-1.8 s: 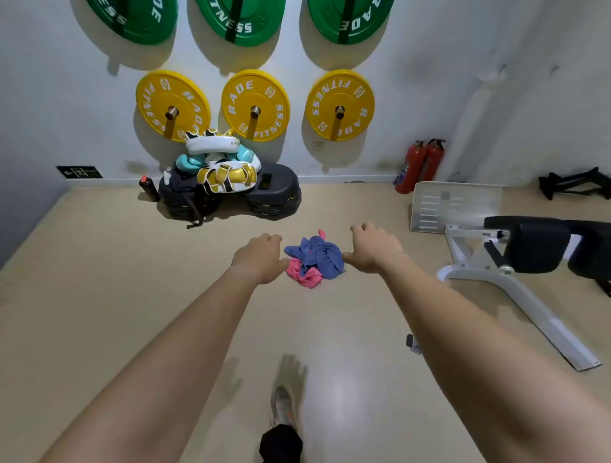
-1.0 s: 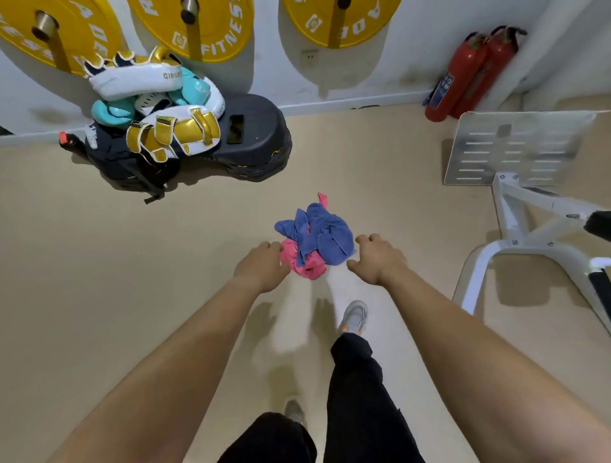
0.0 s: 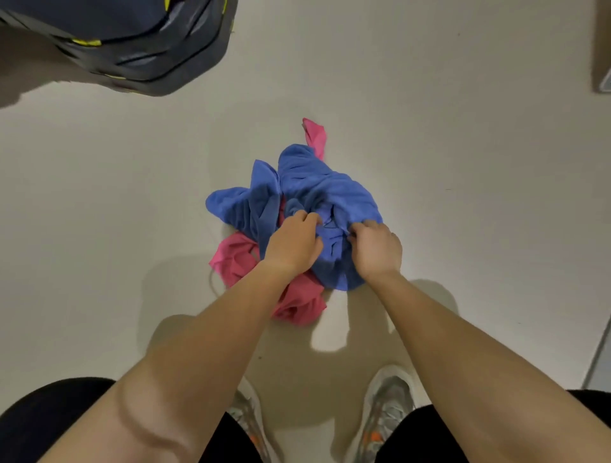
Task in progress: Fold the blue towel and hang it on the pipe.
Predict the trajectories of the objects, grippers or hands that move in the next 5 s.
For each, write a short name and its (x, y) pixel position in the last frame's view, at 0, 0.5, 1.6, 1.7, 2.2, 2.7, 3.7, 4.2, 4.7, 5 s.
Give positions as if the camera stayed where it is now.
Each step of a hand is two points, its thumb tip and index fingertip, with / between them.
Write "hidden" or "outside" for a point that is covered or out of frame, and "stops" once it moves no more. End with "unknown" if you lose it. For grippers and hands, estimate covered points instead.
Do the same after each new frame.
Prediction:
blue towel: (334, 212) (405, 405) hidden hidden hidden hidden hidden hidden hidden hidden

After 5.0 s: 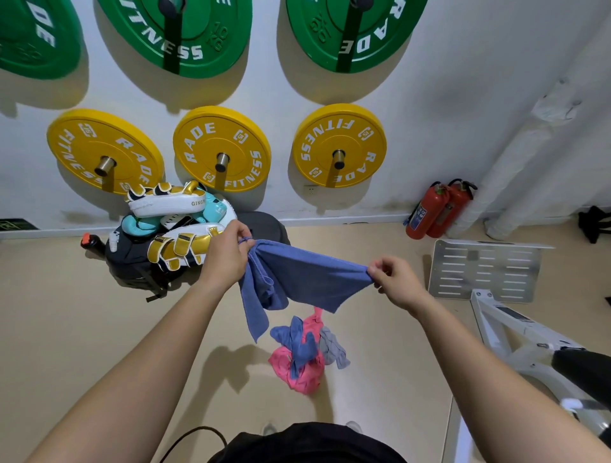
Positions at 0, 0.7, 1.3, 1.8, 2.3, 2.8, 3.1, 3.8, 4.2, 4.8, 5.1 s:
blue towel: (301, 276) (330, 327) (315, 316) (320, 325) (318, 291) (333, 275) (330, 265) (322, 286) (322, 286) (302, 267) (305, 267)
left hand: (250, 238)/(249, 238) (314, 279)/(314, 280) (311, 285)/(316, 276) (318, 283)/(317, 279) (310, 270)/(310, 256) (315, 292)/(312, 290) (282, 304)/(279, 301) (239, 292)/(250, 285) (254, 288)/(257, 294) (234, 228)/(231, 226) (231, 222)/(228, 223)
right hand: (368, 269)/(370, 277) (321, 277)/(325, 284) (322, 289)/(318, 285) (323, 284)/(320, 281) (324, 254)/(317, 253) (333, 213)/(328, 213) (359, 204)/(354, 205) (387, 235)/(385, 238) (391, 238)/(387, 240) (384, 248)/(383, 250) (388, 232)/(385, 236)

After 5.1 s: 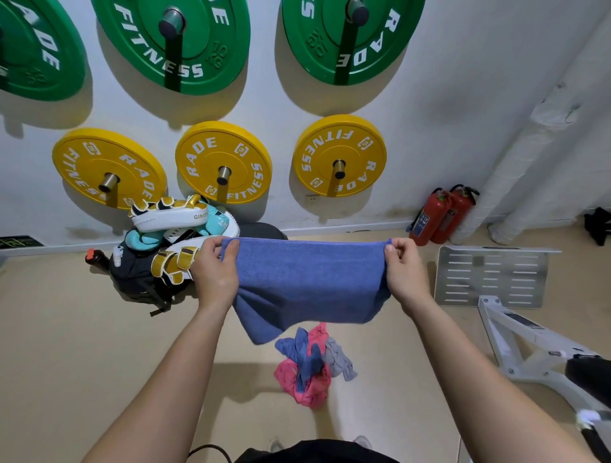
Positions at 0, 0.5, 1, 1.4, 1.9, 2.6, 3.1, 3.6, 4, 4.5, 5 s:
blue towel: (307, 283) (319, 297) (313, 325) (302, 317) (294, 319) (290, 303) (305, 299) (297, 274) (320, 246) (302, 261) (311, 294)
left hand: (232, 239)/(230, 240) (303, 279)/(303, 279) (307, 292)/(316, 283) (287, 286)/(295, 280) (274, 288)/(284, 285) (264, 262)/(272, 265) (273, 247)/(279, 249) (297, 276)/(284, 260) (295, 301)/(293, 295) (224, 251)/(230, 248) (238, 275)/(236, 290)
right hand: (391, 244)/(387, 248) (336, 286)/(336, 286) (314, 297)/(312, 293) (317, 301)/(303, 288) (335, 319)/(329, 315) (306, 307)/(314, 304) (327, 270)/(325, 269) (283, 237)/(291, 244) (314, 178)/(321, 186) (365, 212)/(372, 229) (378, 251)/(382, 271)

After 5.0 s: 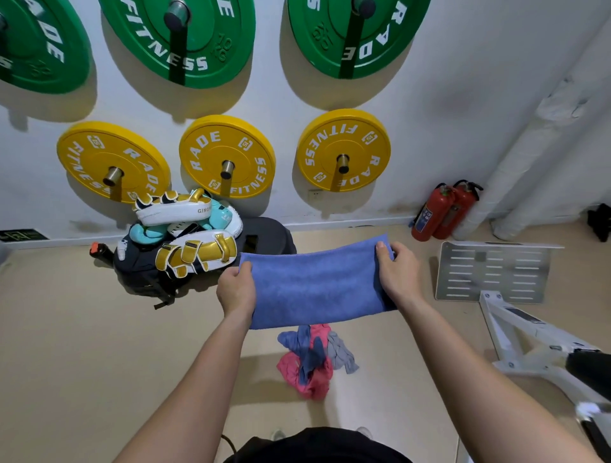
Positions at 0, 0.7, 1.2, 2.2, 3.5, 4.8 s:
blue towel: (318, 285) (313, 293) (307, 276) (303, 283) (501, 222) (607, 95)
left hand: (246, 267)/(243, 281) (302, 259)/(304, 276) (314, 265)/(305, 262) (272, 251)/(273, 265) (469, 210)/(465, 214) (584, 91)/(578, 96)
right hand: (384, 244)/(389, 263) (321, 271)/(318, 274) (318, 292)/(294, 273) (333, 262)/(330, 265) (504, 239)/(510, 233) outside

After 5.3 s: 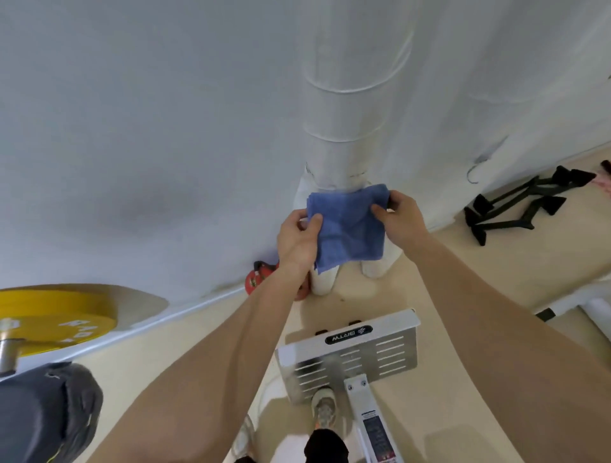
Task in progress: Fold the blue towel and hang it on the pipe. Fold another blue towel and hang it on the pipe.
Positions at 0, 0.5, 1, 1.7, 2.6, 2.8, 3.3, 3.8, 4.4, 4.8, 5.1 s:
blue towel: (347, 226) (345, 237) (354, 230) (351, 240) (351, 233) (349, 234) (350, 218) stops
left hand: (317, 215)/(318, 219) (319, 234)/(319, 243) (347, 237)/(340, 224) (339, 232)/(340, 221) (346, 243)/(341, 223) (335, 238)/(334, 215) (245, 321)/(242, 291) outside outside outside outside
right hand: (376, 210)/(375, 207) (372, 214)/(381, 206) (363, 206)/(378, 207) (359, 237)/(355, 216) (359, 239)/(362, 211) (367, 233)/(368, 203) (301, 307)/(305, 270) outside outside outside outside

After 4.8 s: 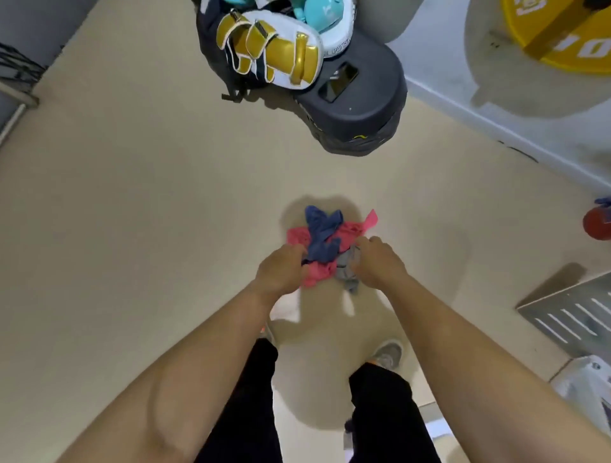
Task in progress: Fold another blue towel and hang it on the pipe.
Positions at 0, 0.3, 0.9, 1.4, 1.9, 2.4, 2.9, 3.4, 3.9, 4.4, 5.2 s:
blue towel: (322, 234) (322, 234) (316, 234) (286, 248) (256, 313) (414, 278) (412, 261) (440, 171) (441, 196) (463, 313) (429, 297)
left hand: (316, 266)/(304, 264) (295, 263)/(294, 255) (302, 251)/(305, 251) (288, 245)/(290, 247) (199, 139)/(206, 163) (441, 228)/(462, 185) (527, 140)/(496, 156) outside outside (522, 197)/(510, 213) (462, 214)/(532, 181)
right hand: (357, 259)/(357, 247) (324, 257)/(327, 247) (320, 262)/(322, 263) (301, 249)/(301, 249) (331, 299)/(343, 327) (473, 223)/(458, 260) (577, 177)/(582, 190) outside/(603, 278) outside outside (541, 223)/(499, 223)

